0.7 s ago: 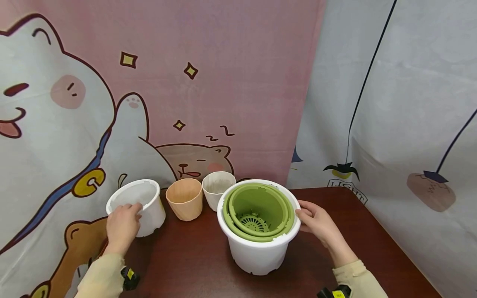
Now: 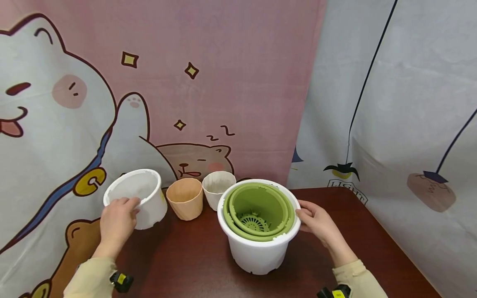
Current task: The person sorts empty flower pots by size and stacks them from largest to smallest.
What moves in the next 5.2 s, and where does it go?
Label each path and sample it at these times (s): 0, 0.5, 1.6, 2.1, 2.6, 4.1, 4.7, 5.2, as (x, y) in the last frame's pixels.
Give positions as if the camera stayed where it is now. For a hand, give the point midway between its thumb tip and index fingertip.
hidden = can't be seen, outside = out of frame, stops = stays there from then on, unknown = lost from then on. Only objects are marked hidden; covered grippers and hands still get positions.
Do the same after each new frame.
medium white plastic flower pot: (136, 199) (135, 191) (151, 174) (169, 168) (185, 163) (236, 161) (253, 168) (263, 177)
left hand: (142, 207) (138, 201) (152, 188) (167, 183) (184, 179) (227, 176) (246, 183) (255, 191)

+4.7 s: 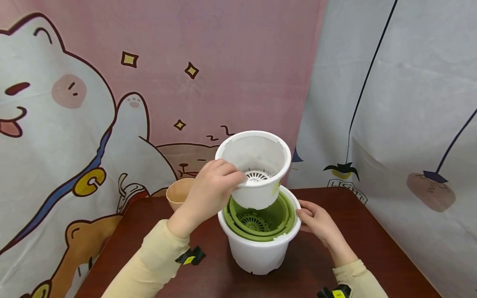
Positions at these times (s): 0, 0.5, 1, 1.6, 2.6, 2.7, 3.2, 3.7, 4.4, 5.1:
medium white plastic flower pot: (254, 168) (264, 177) (267, 187) (267, 195) (262, 201) (262, 201) (262, 201) (262, 201) (261, 206) (261, 206)
left hand: (247, 183) (256, 191) (259, 198) (259, 207) (256, 216) (256, 216) (256, 217) (255, 217) (255, 221) (252, 219)

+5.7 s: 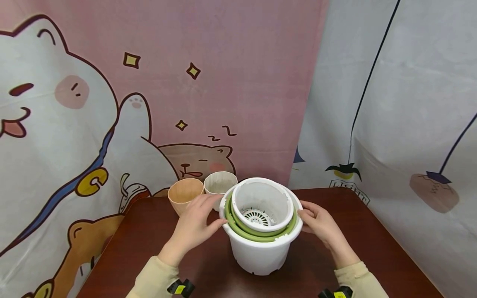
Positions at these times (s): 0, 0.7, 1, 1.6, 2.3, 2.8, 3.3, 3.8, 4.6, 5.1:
left hand: (231, 209) (209, 204) (205, 201) (203, 195) (204, 198) (201, 202) (198, 202) (197, 205) (191, 203) (185, 200)

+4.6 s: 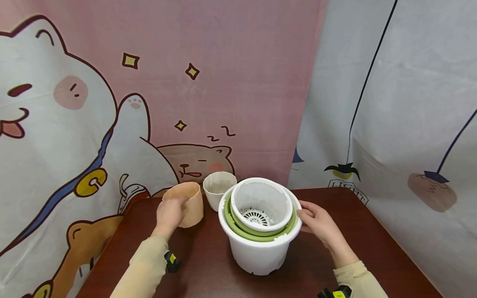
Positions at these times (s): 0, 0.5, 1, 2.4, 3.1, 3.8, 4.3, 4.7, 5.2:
small orange flower pot: (185, 204) (182, 198) (186, 189) (204, 163) (224, 159) (254, 172) (262, 186) (263, 194) (263, 197)
left hand: (190, 204) (184, 200) (185, 194) (203, 171) (219, 171) (249, 183) (258, 195) (259, 202) (261, 208)

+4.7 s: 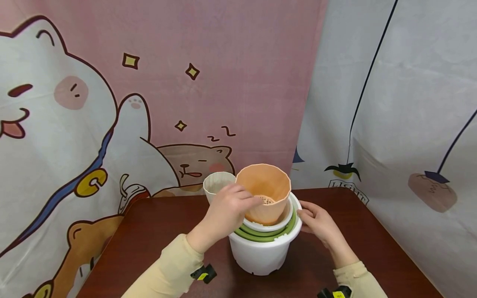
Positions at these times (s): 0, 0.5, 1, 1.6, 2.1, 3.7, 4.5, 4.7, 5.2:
left hand: (259, 202) (262, 208) (262, 213) (262, 216) (262, 216) (217, 194) (222, 190) (224, 190) (227, 193)

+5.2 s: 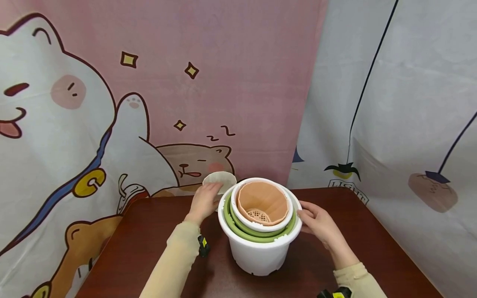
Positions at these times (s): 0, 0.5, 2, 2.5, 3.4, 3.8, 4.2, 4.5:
small cream flower pot: (221, 188) (220, 189) (211, 198) (207, 195) (202, 187) (201, 181) (203, 174) (204, 169)
left hand: (226, 193) (228, 195) (217, 203) (213, 199) (208, 193) (207, 187) (207, 182) (208, 177)

